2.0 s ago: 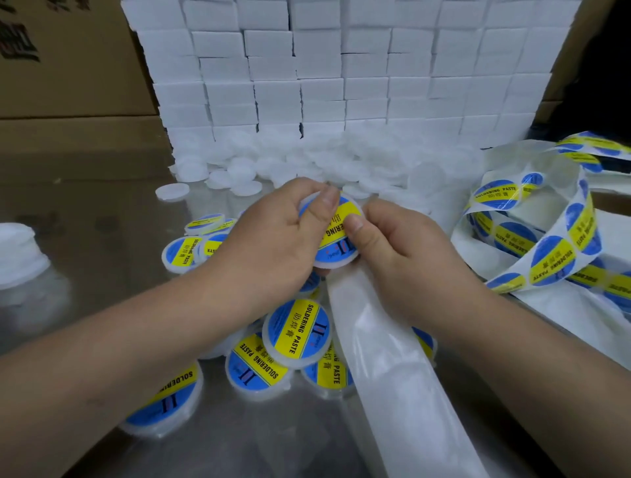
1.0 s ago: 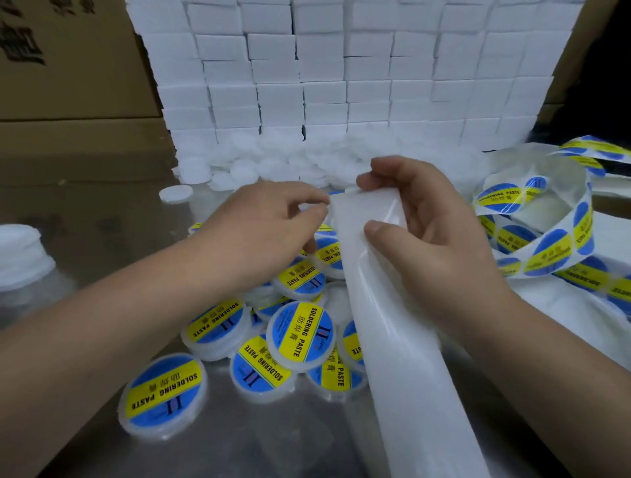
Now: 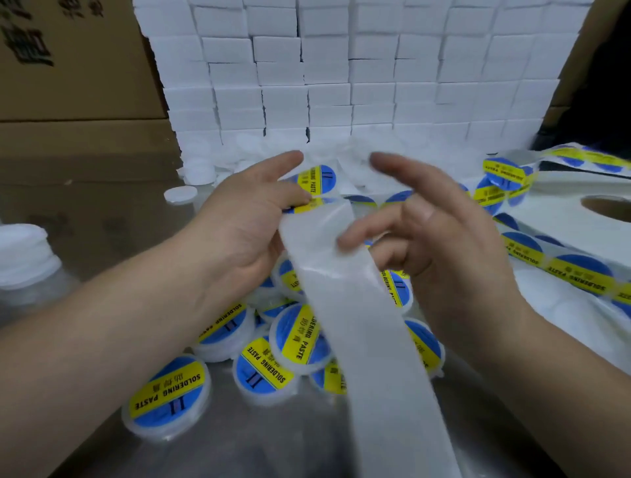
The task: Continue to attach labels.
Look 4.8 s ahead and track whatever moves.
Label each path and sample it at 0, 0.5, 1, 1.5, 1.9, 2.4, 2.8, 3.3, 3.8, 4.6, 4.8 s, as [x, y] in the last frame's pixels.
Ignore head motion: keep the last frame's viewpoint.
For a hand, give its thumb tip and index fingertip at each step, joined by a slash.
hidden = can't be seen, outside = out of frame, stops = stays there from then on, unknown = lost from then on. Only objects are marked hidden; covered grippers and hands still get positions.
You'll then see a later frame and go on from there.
long label backing strip: [360, 315] [356, 319] [382, 317] [376, 317] [380, 319] [390, 326] [395, 325] [387, 326] [388, 326] [401, 326] [403, 326]
round white plastic lid: hidden hidden [254, 191] [257, 180] [295, 168] [299, 174] [304, 180] [312, 190] [316, 223] [271, 181] [278, 184]
round blue and yellow sticker: [308, 206] [347, 233] [361, 235] [357, 229] [351, 204] [364, 205] [369, 209] [352, 214] [352, 218] [330, 178] [349, 200]
left hand: [314, 192]/[314, 146] [347, 207]/[338, 144] [242, 194]/[246, 179] [266, 173]/[265, 179] [266, 142]/[274, 148] [311, 214]/[331, 198] [348, 255]/[348, 258] [331, 164]/[336, 184] [368, 236]/[365, 215] [313, 162]/[289, 161] [336, 189]/[300, 154]
right hand: [387, 203]/[365, 164] [348, 254]/[328, 234] [374, 256]/[340, 222] [364, 252]/[340, 221] [351, 225]/[341, 221] [368, 209]/[368, 224] [380, 212]/[372, 222] [362, 210]/[376, 240] [352, 239]/[339, 235] [387, 233]/[355, 238] [385, 199]/[351, 227]

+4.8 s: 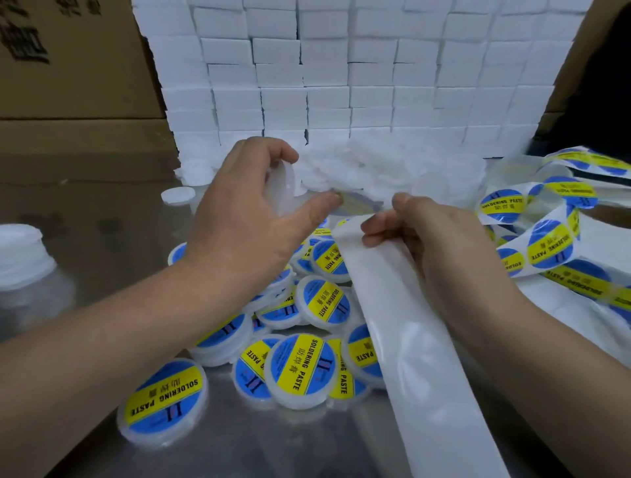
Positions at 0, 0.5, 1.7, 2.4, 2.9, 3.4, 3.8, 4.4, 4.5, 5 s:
long label backing strip: [404, 330] [419, 330] [396, 340] [399, 342] [407, 350] [400, 342] [371, 328] [325, 302] [314, 294] [336, 302]
round white plastic lid: [280, 187] [263, 178] [315, 208] [322, 211] [339, 240] [310, 227] [254, 252] stops
round blue and yellow sticker: [350, 204] [382, 187] [322, 215] [326, 218] [339, 240] [312, 227] [254, 251] stops
round blue and yellow sticker: hidden hidden hidden hidden hidden hidden hidden [345, 198] [326, 204] [326, 190]
left hand: [337, 192]/[302, 157] [291, 171]/[288, 151] [343, 214]/[348, 168] [348, 206]/[364, 177] [349, 194]/[365, 202] [312, 182]/[335, 196] [289, 213]/[306, 197] [315, 155]/[360, 184] [310, 155]/[350, 175] [314, 167]/[322, 139]
right hand: [386, 203]/[353, 230] [393, 191]/[390, 214] [341, 233]/[324, 223] [344, 224]/[335, 239] [370, 204]/[355, 243] [372, 212]/[361, 232] [370, 254]/[354, 185] [363, 280]/[314, 254] [345, 306]/[297, 302] [408, 187]/[384, 190]

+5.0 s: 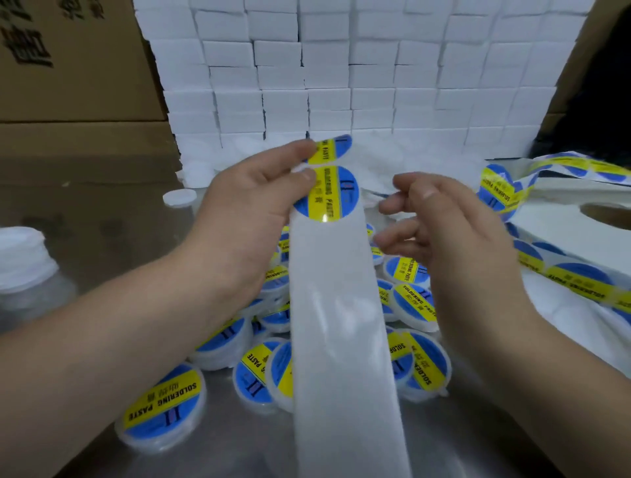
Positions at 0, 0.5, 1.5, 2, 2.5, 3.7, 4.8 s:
long label backing strip: [337, 306] [375, 326] [373, 296] [371, 299] [368, 302] [367, 331] [374, 336]
round blue and yellow sticker: [326, 193] [371, 210] [373, 213] [369, 216] [365, 218] [347, 224] [304, 180]
left hand: [314, 170]/[323, 142] [237, 122]/[261, 113] [282, 193]/[286, 171] unknown
right hand: [409, 190]/[384, 193] [371, 233]/[362, 203] [381, 239]/[370, 198] [382, 241]/[371, 204] [378, 239]/[367, 203] [352, 246]/[361, 183] [366, 246]/[347, 188]

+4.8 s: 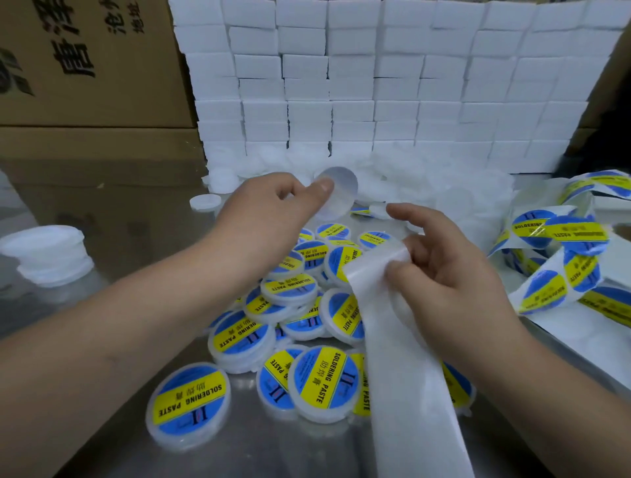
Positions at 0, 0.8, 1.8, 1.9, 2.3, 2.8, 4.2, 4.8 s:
long label backing strip: [399, 350] [410, 352] [414, 360] [415, 361] [413, 362] [415, 363] [406, 332] [365, 313]
round white plastic lid: hidden [317, 214] [336, 212] [342, 214] [346, 215] [342, 209] [299, 239] hidden
round blue and yellow sticker: [333, 192] [369, 231] [355, 217] [351, 219] [352, 221] [344, 213] [299, 238] hidden
left hand: [332, 171]/[303, 216] [350, 249]/[321, 203] [326, 191]/[361, 168] [332, 189]/[366, 169] [356, 202]/[366, 163] [353, 197]/[367, 156] [310, 212]/[311, 197] [336, 170]/[367, 178]
right hand: [393, 260]/[377, 203] [383, 240]/[374, 250] [374, 271]/[350, 233] [376, 275]/[346, 236] [375, 277]/[342, 242] [375, 275]/[344, 231] [388, 259]/[394, 178] [359, 294]/[396, 160]

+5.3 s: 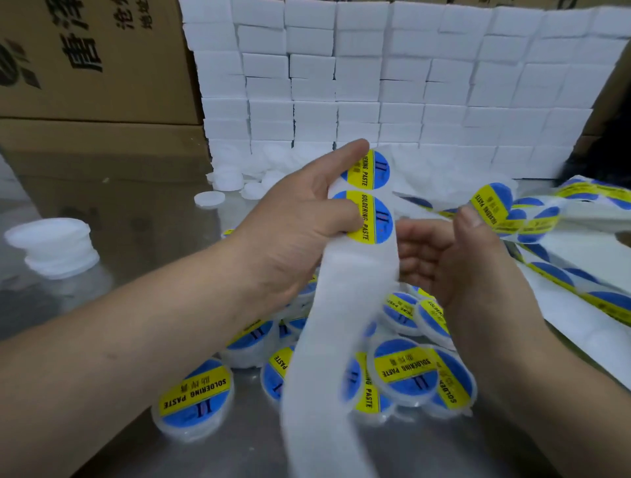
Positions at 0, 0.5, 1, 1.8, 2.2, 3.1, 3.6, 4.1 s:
long label backing strip: [340, 306] [360, 335] [382, 333] [395, 310] [419, 334] [407, 349] [409, 339] [422, 346]
round white plastic lid: [328, 206] [328, 206] [328, 206] [320, 197] [315, 192] [349, 252] [290, 193] [313, 211]
round blue and yellow sticker: [363, 218] [347, 288] [361, 273] [390, 238] [390, 230] [376, 251] [332, 182] hidden
left hand: [362, 223]/[380, 142] [335, 166]/[355, 155] [270, 141]/[279, 137] [333, 172]/[332, 178] [311, 149]/[341, 159] [403, 268]/[404, 241] [314, 162]/[319, 186] [378, 226]/[351, 192]
right hand: [423, 207]/[379, 239] [349, 302]/[336, 280] [353, 274]/[339, 253] [402, 238]/[388, 235] [394, 226]/[384, 256] [372, 264]/[369, 268] [405, 256]/[424, 181] [426, 222]/[389, 250]

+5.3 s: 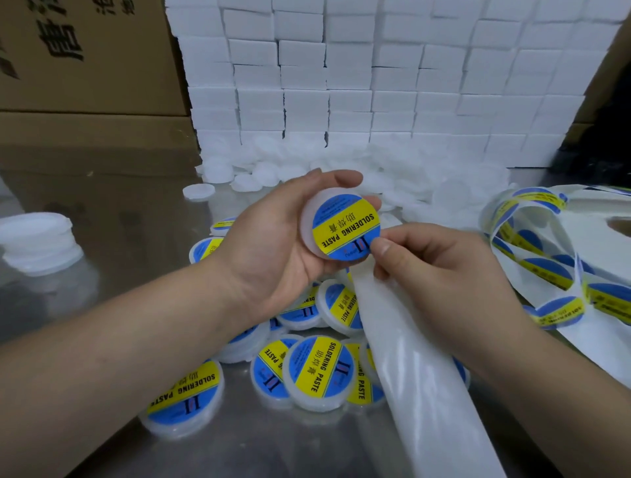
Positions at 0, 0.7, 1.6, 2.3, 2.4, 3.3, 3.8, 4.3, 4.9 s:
long label backing strip: [409, 350] [409, 358] [411, 360] [415, 361] [415, 361] [401, 342] [375, 338] [364, 321] [394, 326]
round white plastic lid: [335, 223] [342, 226] [343, 229] [346, 217] [349, 234] [315, 264] stops
round blue and yellow sticker: [346, 227] [345, 231] [347, 233] [349, 218] [351, 235] [316, 262] stops
left hand: [327, 178]/[367, 180] [368, 226]/[379, 187] [373, 221]/[385, 192] [367, 192]/[373, 167] [366, 200]/[373, 199] [323, 209]/[327, 191] [353, 208]/[366, 187] [366, 237]/[384, 146] [240, 181]/[253, 169]
right hand: [366, 238]/[368, 276] [365, 235]/[371, 281] [369, 236]/[374, 275] [379, 225]/[373, 265] [388, 219]/[371, 245] [383, 245]/[370, 226] [369, 263]/[357, 288] [400, 213]/[364, 238] [400, 258]/[361, 225]

